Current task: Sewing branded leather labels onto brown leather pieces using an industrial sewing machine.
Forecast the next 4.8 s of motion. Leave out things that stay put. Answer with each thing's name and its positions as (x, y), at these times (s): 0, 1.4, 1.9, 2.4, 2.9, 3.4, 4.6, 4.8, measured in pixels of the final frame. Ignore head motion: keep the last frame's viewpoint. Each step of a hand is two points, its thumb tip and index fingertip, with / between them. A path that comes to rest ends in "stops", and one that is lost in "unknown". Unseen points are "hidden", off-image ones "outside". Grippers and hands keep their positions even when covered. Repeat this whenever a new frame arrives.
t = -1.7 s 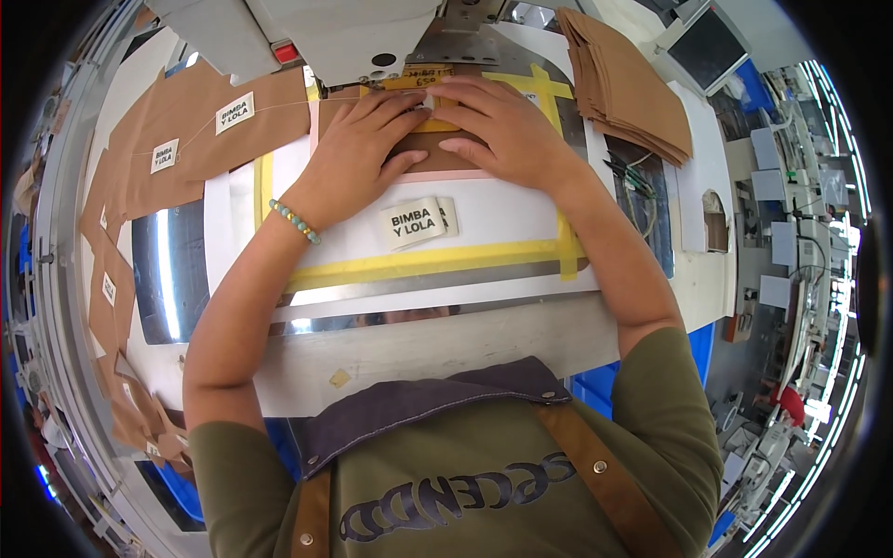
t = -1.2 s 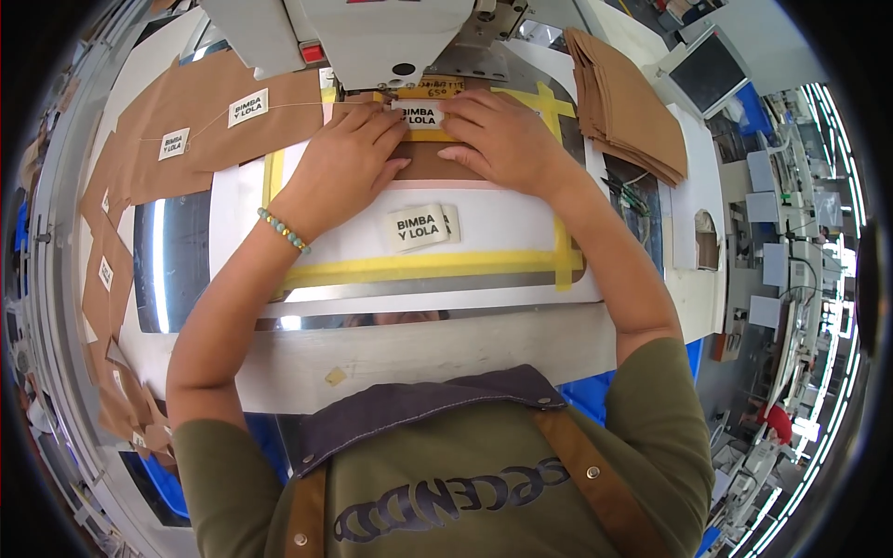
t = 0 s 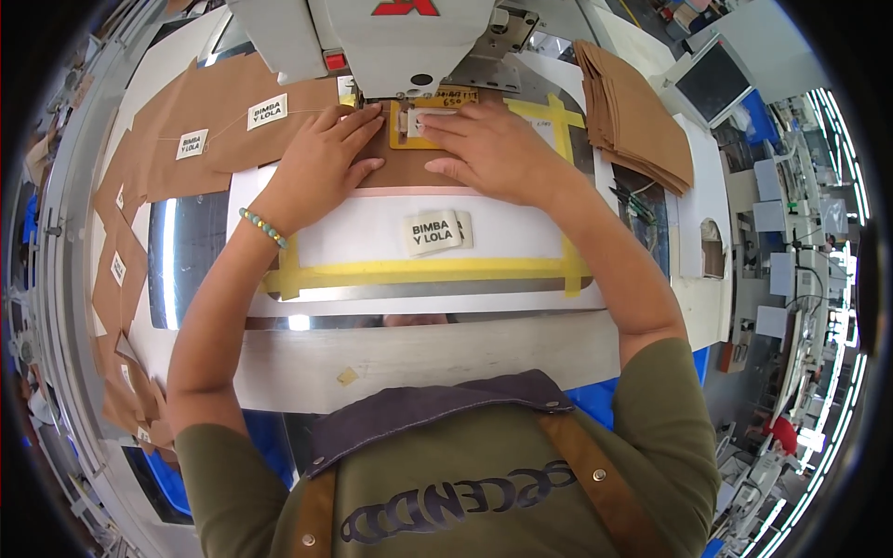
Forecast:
brown leather piece: (405, 153) (410, 131) (424, 133) (409, 147) (408, 147) (408, 142) (408, 134) (420, 143)
white BIMBA Y LOLA label: (427, 123) (431, 107) (431, 106) (399, 120) (398, 122) (398, 117) (413, 111) (434, 121)
left hand: (370, 163)/(378, 118) (345, 176)/(358, 125) (378, 168)/(396, 117) (396, 166)/(406, 131) (393, 165)/(405, 129) (387, 163)/(401, 128) (343, 168)/(355, 119) (362, 167)/(378, 128)
right hand: (433, 167)/(432, 132) (427, 140)/(432, 112) (454, 141)/(452, 114) (461, 147)/(454, 120) (492, 119)/(482, 102) (491, 120)/(481, 107) (471, 163)/(473, 125) (497, 187)/(502, 154)

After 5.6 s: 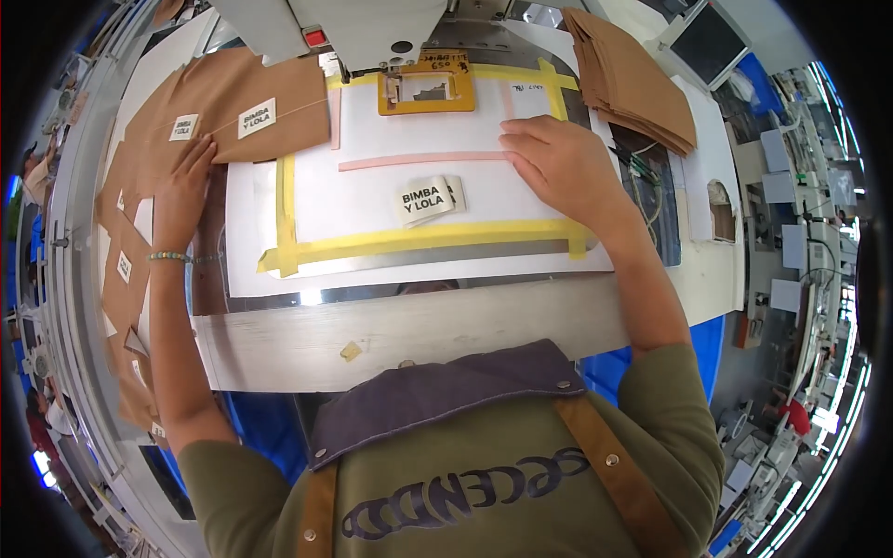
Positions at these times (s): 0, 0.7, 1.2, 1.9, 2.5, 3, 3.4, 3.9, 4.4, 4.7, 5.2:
brown leather piece: (268, 112) (250, 106) (245, 114) stops
white BIMBA Y LOLA label: (257, 119) (237, 111) stops
brown leather piece: hidden (629, 68) (619, 55) (456, 92) (401, 101) (417, 106) (419, 107) (411, 117) stops
white BIMBA Y LOLA label: (423, 199) (423, 199) (423, 199) (423, 199) (423, 199) (423, 199) (423, 199) (423, 199) (423, 199) (423, 200) (426, 178)
left hand: (203, 169)/(211, 145) (263, 136)/(253, 103) (379, 190)/(387, 155) (427, 151)/(426, 143) (358, 183)/(363, 141) (343, 187)/(353, 141) (342, 193)/(357, 151) (338, 195)/(350, 157) (339, 189)/(348, 154) (399, 227)/(393, 180) (407, 214)/(409, 179)
right hand: (515, 157)/(512, 149) (625, 107)/(626, 94) (666, 75)/(662, 66) (516, 156)/(501, 143) (497, 180)/(492, 123) (503, 181)/(496, 127) (497, 192)/(487, 143) (503, 191)/(489, 145) (497, 192)/(490, 152) (450, 219)/(439, 174) (429, 197)/(422, 171)

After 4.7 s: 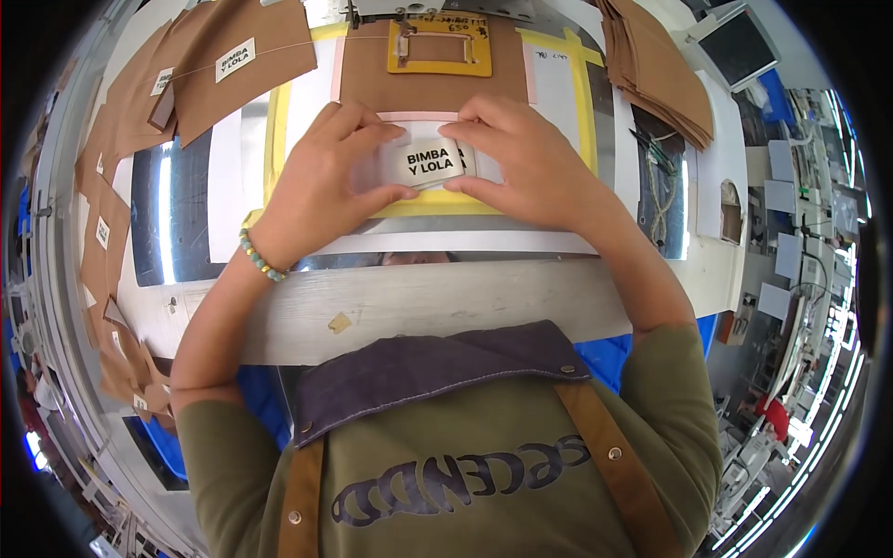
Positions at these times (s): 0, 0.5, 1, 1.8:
white BIMBA Y LOLA label: (431, 160) (439, 136) (442, 45) (434, 49)
left hand: (401, 188)/(399, 136) (412, 174)/(419, 137) (384, 128)/(400, 76) (402, 93)/(413, 54)
right hand: (458, 184)/(450, 133) (440, 157)/(433, 128) (448, 28)/(443, 22) (475, 64)/(458, 52)

